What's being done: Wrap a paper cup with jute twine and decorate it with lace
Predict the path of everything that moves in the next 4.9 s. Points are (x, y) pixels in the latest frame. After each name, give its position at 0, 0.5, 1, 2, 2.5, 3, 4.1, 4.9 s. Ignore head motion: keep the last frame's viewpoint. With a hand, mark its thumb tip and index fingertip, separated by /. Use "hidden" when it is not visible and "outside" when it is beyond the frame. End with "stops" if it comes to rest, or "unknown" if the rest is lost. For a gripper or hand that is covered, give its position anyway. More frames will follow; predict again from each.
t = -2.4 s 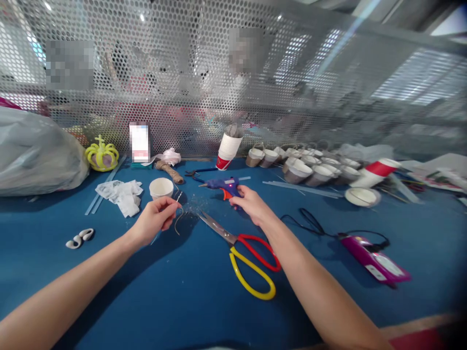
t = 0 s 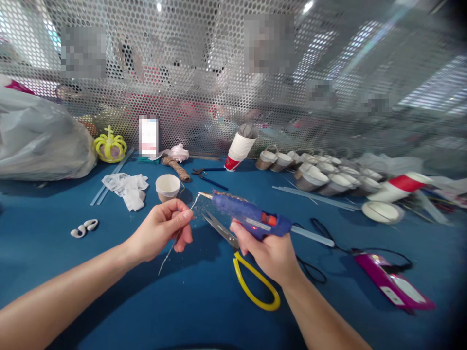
blue hot glue gun: (252, 216) (246, 219) (251, 217) (246, 215) (241, 196) hidden (244, 203) (244, 203)
thin metal wire: (179, 231) (179, 232) (179, 232) (176, 231) (177, 221) (186, 219) (219, 224) (212, 207)
left hand: (199, 212)/(186, 220) (199, 211)/(187, 220) (199, 211)/(187, 220) (193, 204)/(187, 215) (189, 202)/(181, 211) (196, 209)/(190, 213) (184, 224)/(184, 230) (186, 202)/(185, 207)
right hand: (232, 223)/(235, 236) (229, 226)/(236, 243) (232, 225)/(236, 240) (230, 224)/(232, 235) (235, 199)/(241, 210) (214, 207)/(216, 209) (213, 210)/(214, 217) (209, 204)/(208, 206)

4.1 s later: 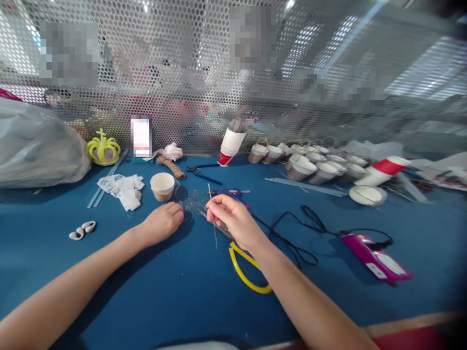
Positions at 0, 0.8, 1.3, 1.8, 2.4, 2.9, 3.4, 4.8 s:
thin metal wire: (213, 216) (205, 200) (198, 199) (195, 200) (193, 203) stops
left hand: (181, 219)/(181, 225) (179, 197)/(179, 202) (176, 195)/(177, 199) (175, 194)/(176, 199) (176, 196)/(176, 201) (178, 198)/(178, 203) stops
right hand: (207, 203)/(208, 210) (201, 197)/(201, 199) (195, 198)/(191, 201) (193, 202)/(189, 203) (188, 203)/(189, 208) (189, 201)/(192, 211) stops

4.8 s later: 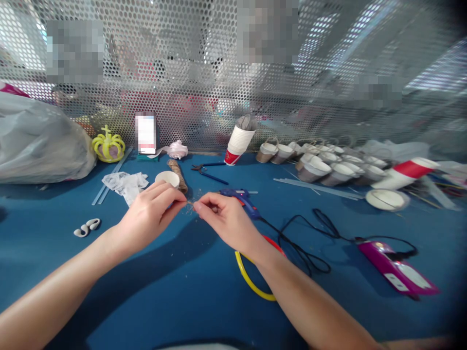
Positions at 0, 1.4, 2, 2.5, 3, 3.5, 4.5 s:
thin metal wire: (199, 206) (199, 211) (199, 209) (199, 210) (199, 212) (199, 213) (196, 219)
left hand: (184, 200)/(183, 205) (181, 198)/(182, 203) (192, 207)/(192, 211) (187, 203)/(190, 203) (184, 199)/(188, 200) (189, 206)/(192, 209) (184, 206)/(183, 211)
right hand: (193, 204)/(198, 216) (194, 209)/(198, 220) (197, 204)/(199, 217) (196, 207)/(203, 220) (194, 210)/(197, 222) (196, 208)/(198, 222) (195, 216)/(200, 226)

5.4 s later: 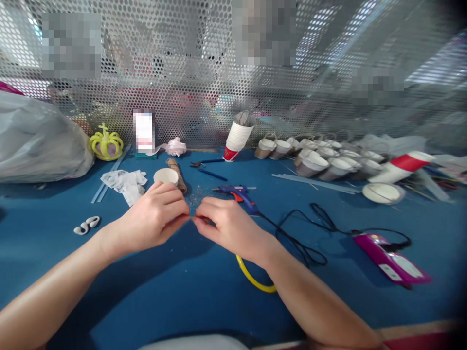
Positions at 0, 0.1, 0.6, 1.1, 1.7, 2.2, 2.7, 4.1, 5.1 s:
thin metal wire: (196, 220) (194, 224) (200, 201) (197, 217) (198, 214) (201, 205) (196, 223) (198, 218) (198, 218)
left hand: (189, 214)/(186, 219) (188, 214)/(186, 219) (192, 211)/(193, 214) (185, 205)/(185, 212) (190, 209)/(187, 215) (194, 210)/(193, 220) (192, 215)/(189, 220) (193, 211)/(188, 218) (190, 209)/(187, 217)
right hand: (195, 216)/(199, 227) (193, 221)/(199, 231) (201, 201)/(205, 212) (196, 215)/(202, 226) (200, 212)/(202, 221) (200, 204)/(204, 215) (196, 222)/(200, 231) (197, 218)/(199, 225) (197, 216)/(203, 226)

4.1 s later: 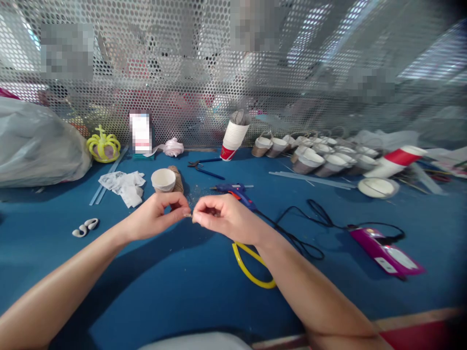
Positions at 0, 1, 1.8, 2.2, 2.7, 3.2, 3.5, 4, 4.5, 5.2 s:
thin metal wire: (195, 217) (195, 216) (194, 218) (197, 203) (192, 202) (201, 245) (179, 244) (181, 238) (179, 229) (185, 251)
left hand: (190, 210)/(186, 217) (187, 208)/(184, 216) (186, 208)/(184, 213) (194, 204)/(191, 203) (189, 198)/(186, 199) (195, 205)/(188, 210) (196, 210)/(189, 214) (197, 210)/(189, 215) (188, 209)/(181, 211) (198, 233)/(193, 233)
right hand: (194, 217)/(196, 223) (194, 215)/(200, 225) (194, 217)/(197, 226) (197, 201)/(196, 207) (187, 201)/(189, 204) (195, 196)/(185, 189) (191, 206)/(195, 208) (187, 202)/(195, 206) (194, 186)/(199, 194) (177, 191)/(168, 177)

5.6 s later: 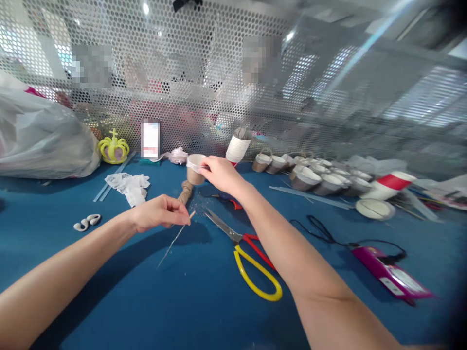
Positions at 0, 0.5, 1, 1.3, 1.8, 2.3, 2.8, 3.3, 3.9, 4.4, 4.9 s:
thin metal wire: (177, 238) (178, 234) (184, 247) (182, 248) (180, 243) (178, 238) (183, 239) (181, 237) (184, 244) (186, 246) (189, 250)
jute twine spool: (185, 193) (157, 188) (158, 192) stops
twine-wrapped paper cup: (196, 169) (198, 175) (201, 185) stops
left hand: (193, 221)/(188, 224) (191, 216)/(185, 218) (198, 223)/(193, 225) (197, 219)/(194, 221) (196, 217)/(192, 221) (197, 221)/(192, 221) (199, 219)/(193, 222) (199, 219)/(194, 222) (202, 223)/(193, 221) stops
right hand: (198, 169)/(198, 174) (198, 176)/(199, 181) (197, 217)/(194, 214) (196, 209)/(198, 213) (197, 209)/(199, 215) (197, 210)/(200, 217) (195, 208)/(206, 218) (195, 207)/(205, 217) (191, 213)/(200, 215) (191, 212)/(204, 217) (195, 209)/(193, 211)

